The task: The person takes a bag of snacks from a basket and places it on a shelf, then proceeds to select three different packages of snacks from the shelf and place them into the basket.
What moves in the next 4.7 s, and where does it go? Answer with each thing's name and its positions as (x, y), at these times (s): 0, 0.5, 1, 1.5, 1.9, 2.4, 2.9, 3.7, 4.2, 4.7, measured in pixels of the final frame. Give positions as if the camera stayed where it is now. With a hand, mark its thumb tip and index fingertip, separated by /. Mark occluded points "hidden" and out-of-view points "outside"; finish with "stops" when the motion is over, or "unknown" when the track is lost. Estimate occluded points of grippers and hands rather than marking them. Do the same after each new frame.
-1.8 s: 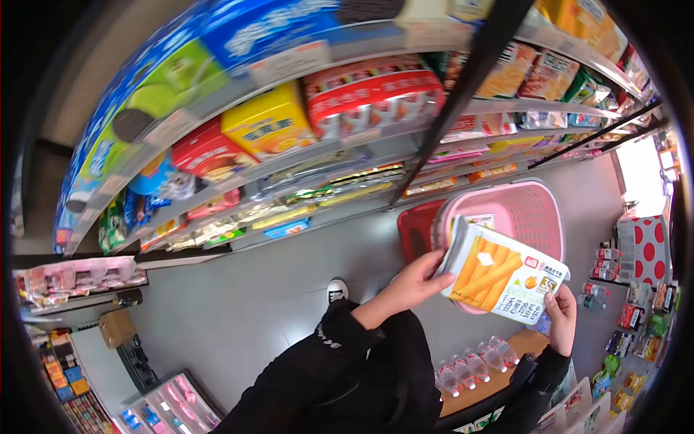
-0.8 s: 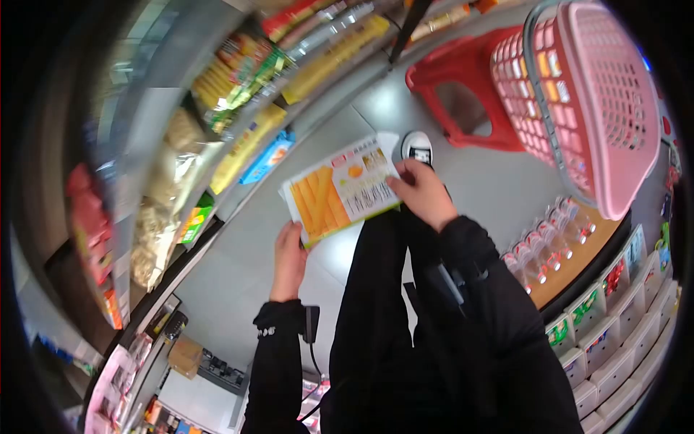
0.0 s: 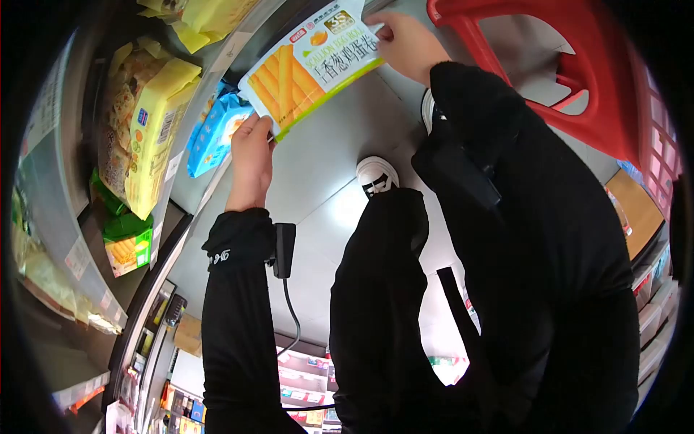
white and green egg roll snack pack: (314, 62) (279, 22) (287, 15) outside stops
left hand: (269, 117)/(275, 113) (235, 63)/(225, 56) (250, 57)/(243, 49) (320, 164)/(308, 141) (388, 404)/(378, 351) unknown
right hand: (379, 43)/(368, 31) outside (315, 5)/outside (384, 131)/(369, 115) (473, 417)/(465, 401) unknown

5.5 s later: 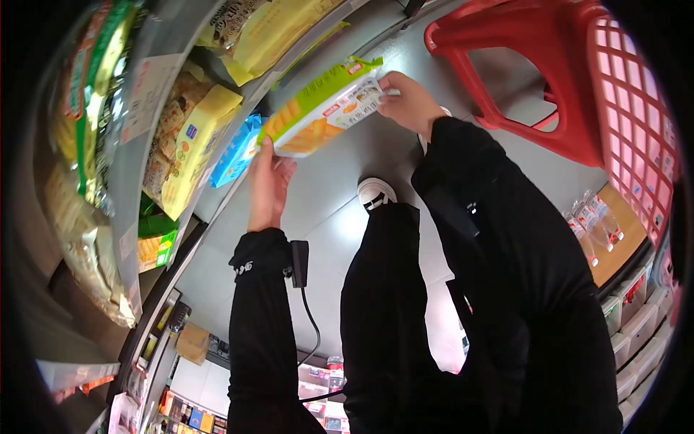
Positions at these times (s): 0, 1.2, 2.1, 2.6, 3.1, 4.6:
white and green egg roll snack pack: (322, 109) (315, 72) stops
left hand: (263, 139)/(280, 139) (336, 213)/(342, 195) unknown
right hand: (375, 106)/(377, 90) (382, 214)/(369, 206) unknown

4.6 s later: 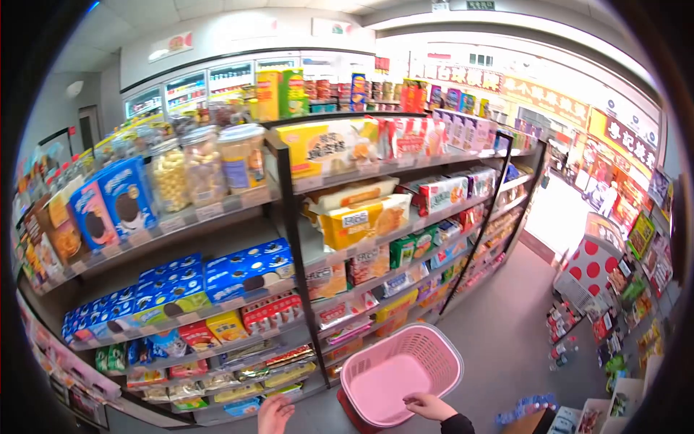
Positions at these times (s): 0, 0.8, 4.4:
pink plastic shopping basket: (401, 375) (405, 371) (341, 403)
left hand: (280, 405)/(283, 397) (413, 375)/(412, 370) outside
right hand: (407, 407)/(405, 400) (481, 358)/(473, 357) (404, 388)/(399, 394)

